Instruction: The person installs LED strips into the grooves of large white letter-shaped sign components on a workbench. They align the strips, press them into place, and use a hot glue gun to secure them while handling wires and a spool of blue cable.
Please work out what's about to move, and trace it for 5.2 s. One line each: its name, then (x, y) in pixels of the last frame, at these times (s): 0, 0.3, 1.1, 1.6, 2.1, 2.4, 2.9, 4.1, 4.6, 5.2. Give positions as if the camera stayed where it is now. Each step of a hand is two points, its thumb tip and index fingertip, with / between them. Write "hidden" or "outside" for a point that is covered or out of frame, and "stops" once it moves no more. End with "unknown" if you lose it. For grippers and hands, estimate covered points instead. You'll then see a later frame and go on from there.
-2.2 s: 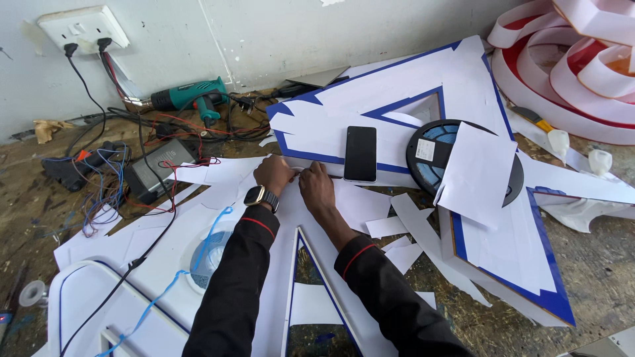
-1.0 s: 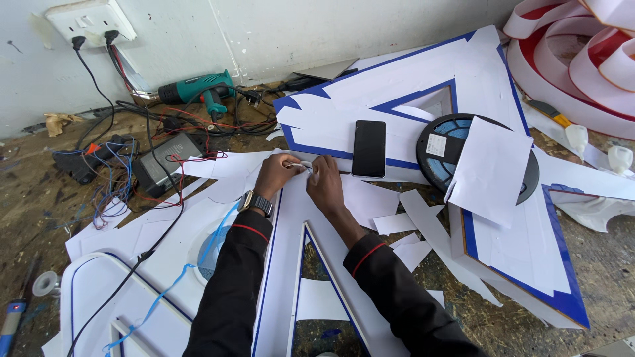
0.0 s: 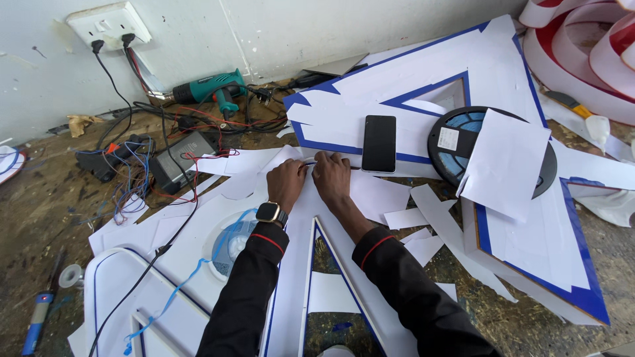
white LED strip: (310, 164) (309, 165) (309, 165) (309, 164) (312, 163) (311, 165) (310, 164) (310, 165) (307, 167) (288, 205)
left hand: (306, 169)/(304, 173) (303, 173)/(306, 174) (303, 175)/(303, 179) (303, 176)/(304, 177) (308, 170)/(308, 171) (306, 170)/(307, 170) (305, 171)/(307, 170) (305, 174)/(306, 176) (299, 184)/(300, 176) (271, 232)/(274, 229)
right hand: (314, 167)/(313, 159) (315, 167)/(312, 166) (316, 176)/(312, 171) (322, 164)/(312, 160) (321, 168)/(313, 162) (318, 170)/(313, 162) (316, 170)/(312, 166) (309, 175)/(309, 174) (307, 176)/(308, 171) (300, 175)/(297, 170)

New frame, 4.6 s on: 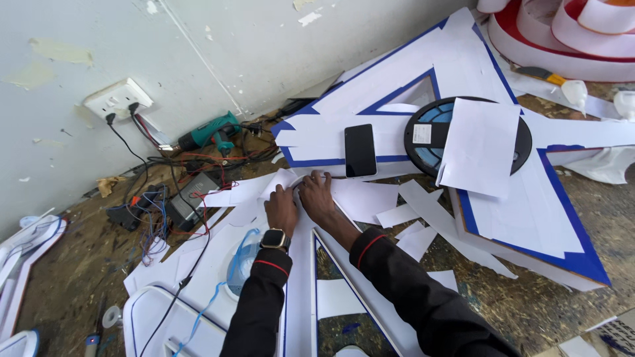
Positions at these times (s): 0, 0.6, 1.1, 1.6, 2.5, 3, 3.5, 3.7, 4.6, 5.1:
white LED strip: (296, 183) (283, 221) (286, 245) (290, 237) (290, 265) (292, 268) (294, 268) (292, 268) (287, 265) (284, 258)
curly blue backing tape: (213, 296) (213, 296) outside outside stops
left hand: (292, 200)/(293, 193) (271, 248)/(274, 245) outside (271, 292)/(247, 296) (294, 338)/(299, 345) (299, 342)/(303, 351) (304, 340)/(306, 344) (305, 338)/(308, 349) (283, 337)/(298, 354) (278, 328)/(294, 352)
right hand: (296, 191)/(296, 187) (290, 192)/(287, 188) (290, 191)/(288, 190) (290, 192)/(289, 191) (292, 193)/(288, 192) (290, 195)/(287, 193) (294, 200)/(289, 196) (283, 200)/(288, 194) (289, 194)/(287, 191) (286, 198)/(283, 191)

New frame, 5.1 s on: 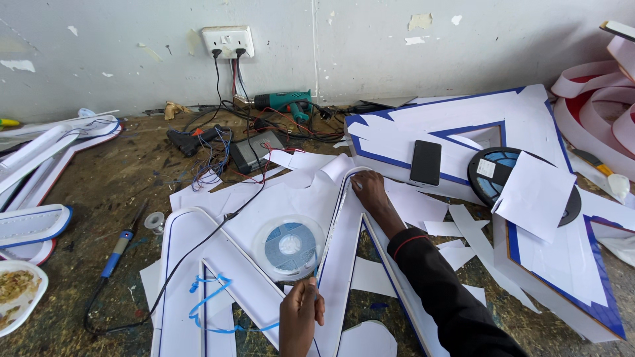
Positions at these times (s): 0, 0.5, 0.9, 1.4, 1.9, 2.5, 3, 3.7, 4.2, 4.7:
white LED strip: (332, 228) (335, 239) (329, 229) (333, 231) (333, 235) (333, 225) (334, 227) (332, 236) (335, 245) (334, 246)
left hand: (314, 284)/(322, 309) (324, 299)/(330, 322) (307, 285)/(316, 305) (316, 286)/(323, 308) (322, 293)/(328, 318) (314, 268)/(324, 287) (316, 275)/(326, 294) (314, 289)/(321, 318) (326, 304)/(328, 325) (325, 312)/(319, 332)

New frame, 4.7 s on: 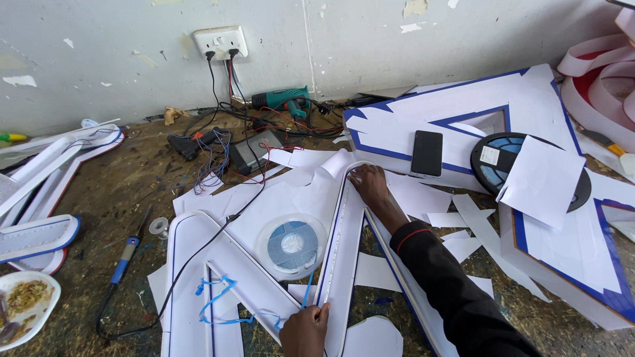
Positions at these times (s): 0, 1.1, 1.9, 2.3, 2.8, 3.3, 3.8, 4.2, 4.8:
clear plastic LED strip reel with blue core: (292, 244) (292, 244) (292, 244) (292, 244) (292, 244) (292, 244) (292, 244) (292, 244) (282, 227)
white LED strip: (335, 243) (333, 244) (331, 246) (330, 255) (331, 251) (314, 299) (314, 296) (299, 296) (323, 268)
curly blue backing tape: (217, 297) (217, 297) (217, 297) (217, 297) (217, 297) (217, 298) (231, 285) (201, 302) (201, 302)
left hand: (330, 308)/(325, 328) (330, 319)/(325, 303) (324, 319)/(323, 304) (321, 321)/(320, 305) (321, 316)/(320, 302) (289, 331)/(294, 306) (220, 269)/(229, 258) (255, 213)/(260, 198) (290, 253)/(290, 235)
right hand: (343, 175)/(346, 170) (348, 187)/(346, 178) (349, 197)/(343, 180) (349, 218)/(336, 208) (329, 311)/(317, 292) (329, 317)/(321, 303) (311, 302)/(308, 288) (294, 305)/(297, 310) (322, 266)/(325, 256)

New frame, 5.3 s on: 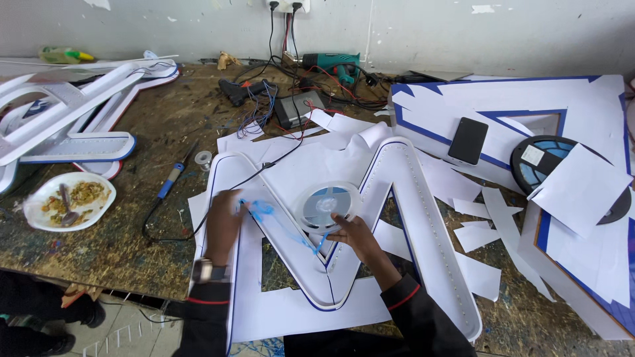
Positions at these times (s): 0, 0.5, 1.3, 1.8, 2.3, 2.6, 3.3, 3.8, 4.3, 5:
clear plastic LED strip reel with blue core: (327, 206) (327, 208) (303, 201) (303, 201) (303, 201) (303, 201) (303, 201) (347, 195) (293, 232) (251, 208)
blue and grey soldering iron: (176, 173) (179, 170) (344, 144) (287, 70) (216, 103) (215, 107) stops
white LED strip: (333, 250) (333, 255) (339, 250) (339, 250) (339, 250) (339, 250) (339, 250) (353, 244) (340, 277) (326, 271)
curly blue backing tape: (261, 211) (259, 216) (259, 216) (259, 216) (259, 216) (259, 216) (259, 216) (259, 216) (259, 216) (286, 231)
left hand: (248, 212)/(245, 194) (175, 181)/(157, 189) (328, 214)/(327, 202) (134, 72)/(143, 74) (172, 136)/(160, 125) (174, 131)/(147, 116) (190, 142)/(170, 124) (315, 208)/(285, 194) (238, 242)/(235, 230) (280, 244)/(271, 205)
right hand: (331, 214)/(338, 216) (333, 221)/(334, 220) (341, 170)/(328, 177) (282, 91)/(277, 99) (203, 106)/(204, 106) (196, 98)/(203, 100) (337, 204)/(343, 190) (366, 203)/(365, 192) (331, 279)/(325, 257) (317, 275)/(316, 273)

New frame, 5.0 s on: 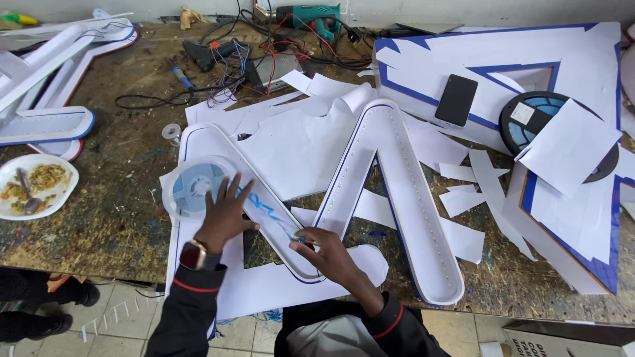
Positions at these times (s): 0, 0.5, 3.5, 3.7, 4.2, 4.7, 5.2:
clear plastic LED strip reel with blue core: (198, 188) (186, 158) stops
white LED strip: (303, 243) (319, 253) (294, 234) (294, 238) (294, 224) (280, 222) (272, 250)
curly blue backing tape: (260, 205) (247, 207) (194, 217) (197, 207) stops
left hand: (255, 218)/(244, 178) (162, 186)/(167, 186) (98, 210)/(75, 197) (142, 212)/(113, 190) (235, 208)/(244, 222) (283, 227)/(287, 226) (276, 250)/(275, 243)
right hand: (293, 248)/(292, 246) (332, 245)/(319, 264) (303, 239)/(292, 234) (298, 242)/(290, 227) (298, 237)/(294, 220) (325, 227)/(328, 201) (316, 256)/(316, 240)

